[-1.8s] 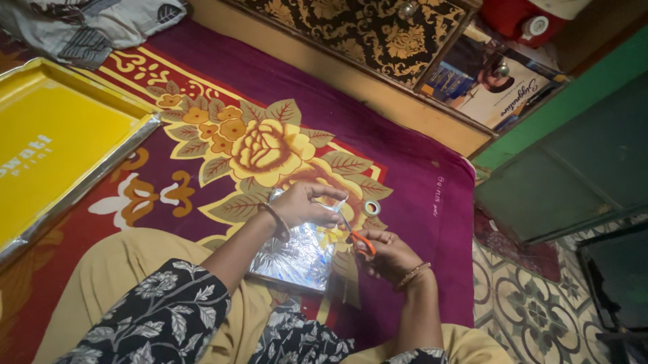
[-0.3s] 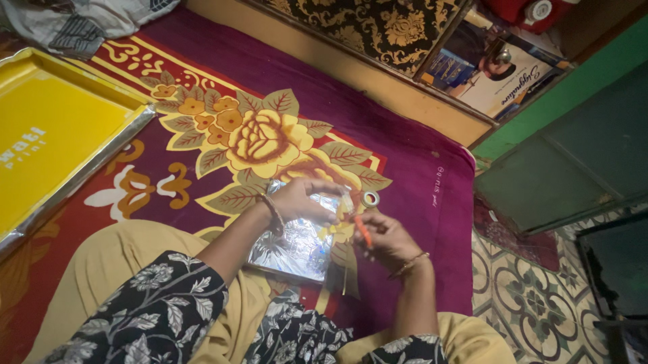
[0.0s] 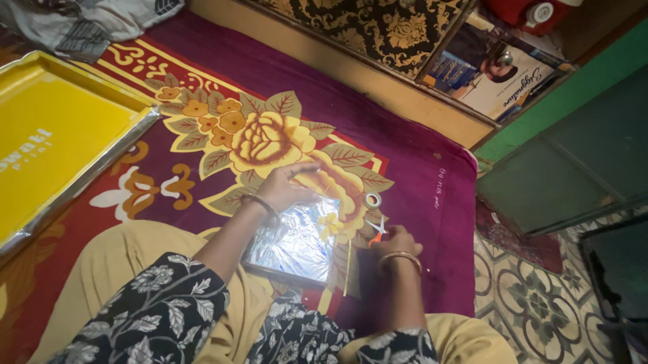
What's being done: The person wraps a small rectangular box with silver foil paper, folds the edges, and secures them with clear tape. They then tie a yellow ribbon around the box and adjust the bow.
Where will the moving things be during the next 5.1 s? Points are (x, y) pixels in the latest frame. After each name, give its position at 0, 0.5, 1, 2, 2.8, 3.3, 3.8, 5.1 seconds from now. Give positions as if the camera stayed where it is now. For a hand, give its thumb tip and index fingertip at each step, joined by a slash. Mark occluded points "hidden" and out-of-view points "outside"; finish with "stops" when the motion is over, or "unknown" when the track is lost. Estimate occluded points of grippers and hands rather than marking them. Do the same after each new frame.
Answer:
left hand: (316, 198)/(320, 167) (309, 191)/(302, 158) (295, 178)/(283, 147) (290, 179)/(277, 153) (297, 201)/(290, 172) (295, 200)/(291, 173) (295, 198)/(289, 169) (321, 213)/(323, 189)
right hand: (373, 241)/(390, 228) (366, 218)/(375, 212) (320, 220)/(321, 213) (284, 203)/(301, 168) (317, 199)/(319, 194) (317, 200)/(319, 208) (331, 226)/(340, 226) (338, 238)/(341, 235)

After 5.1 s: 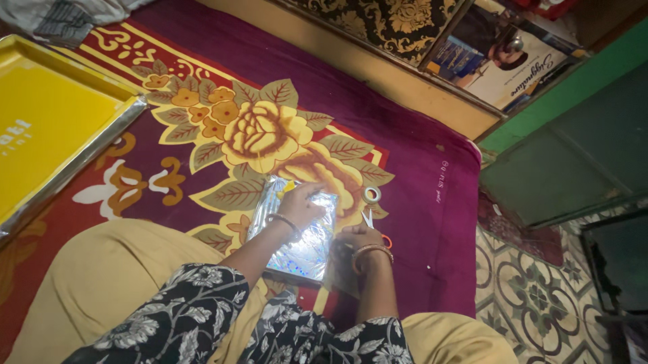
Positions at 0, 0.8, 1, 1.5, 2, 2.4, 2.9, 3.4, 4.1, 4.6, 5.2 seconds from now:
right hand: (339, 236)/(341, 232) (331, 200)/(329, 198) (332, 199)/(331, 196) (350, 199)/(349, 201) (337, 219)/(337, 223) (336, 222)/(342, 222) (335, 225)/(340, 220) (334, 226)/(339, 222) (326, 231)/(328, 227) (327, 235)/(330, 229) (334, 232)/(341, 239)

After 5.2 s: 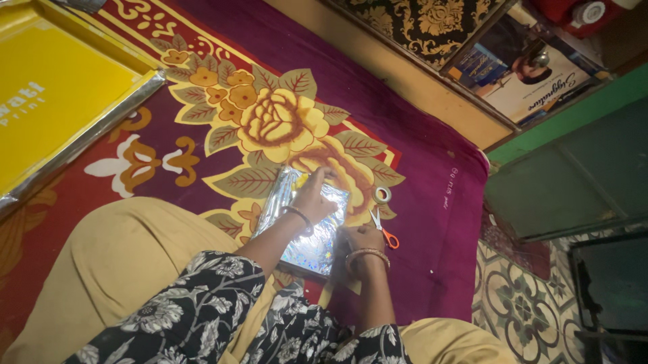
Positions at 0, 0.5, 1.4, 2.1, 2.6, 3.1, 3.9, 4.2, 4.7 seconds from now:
right hand: (342, 227)/(348, 235) (359, 219)/(359, 221) (347, 223)/(346, 217) (346, 222)/(344, 220) (343, 223)/(343, 224) (339, 225)/(349, 226) (341, 224)/(348, 226) (347, 223)/(349, 225) (359, 204)/(360, 197)

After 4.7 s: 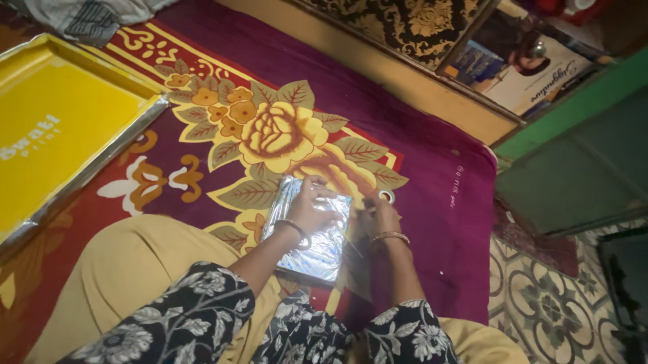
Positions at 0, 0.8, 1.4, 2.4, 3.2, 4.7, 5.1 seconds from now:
left hand: (342, 218)/(326, 183) (323, 205)/(320, 154) (329, 207)/(324, 159) (330, 199)/(324, 177) (295, 202)/(300, 197) (297, 186)/(301, 163) (295, 209)/(302, 186)
right hand: (361, 209)/(363, 203) (324, 196)/(320, 197) (329, 198)/(329, 203) (330, 191)/(326, 190) (341, 191)/(340, 191) (310, 207)/(309, 203) (321, 198)/(319, 196)

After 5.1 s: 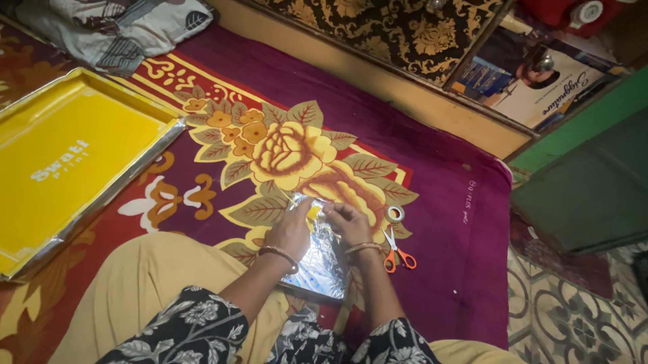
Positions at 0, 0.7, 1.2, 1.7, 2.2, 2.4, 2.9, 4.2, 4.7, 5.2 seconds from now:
left hand: (302, 222)/(308, 200) (315, 227)/(315, 222) (319, 226)/(313, 221) (315, 231)/(315, 222) (316, 235)/(314, 219) (315, 233)/(315, 218) (312, 233)/(313, 220) (279, 198)/(275, 197) (291, 197)/(275, 178) (323, 216)/(324, 192)
right hand: (327, 210)/(325, 209) (328, 215)/(329, 217) (327, 214)/(326, 213) (338, 206)/(338, 207) (326, 213)/(327, 210) (322, 218)/(325, 215) (318, 233)/(317, 221) (302, 240)/(328, 212) (330, 226)/(348, 206) (387, 216)/(395, 212)

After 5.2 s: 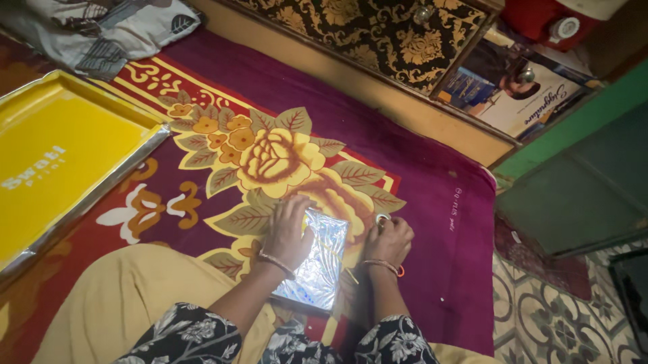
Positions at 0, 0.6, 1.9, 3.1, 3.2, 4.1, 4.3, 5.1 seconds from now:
roll of clear tape: (383, 219) (339, 208) (319, 223) (317, 227) (317, 224) (325, 225) stops
left hand: (309, 227)/(311, 202) (320, 223)/(315, 203) (310, 219)/(307, 216) (312, 226)/(307, 222) (310, 226)/(310, 209) (314, 228)/(321, 217) (319, 229)/(321, 218) (319, 232)/(311, 225)
right hand: (374, 226)/(382, 221) (341, 218)/(342, 213) (316, 233)/(320, 225) (321, 233)/(322, 225) (321, 234)/(321, 226) (335, 229)/(328, 226) (330, 231)/(326, 224) (324, 237)/(324, 229)

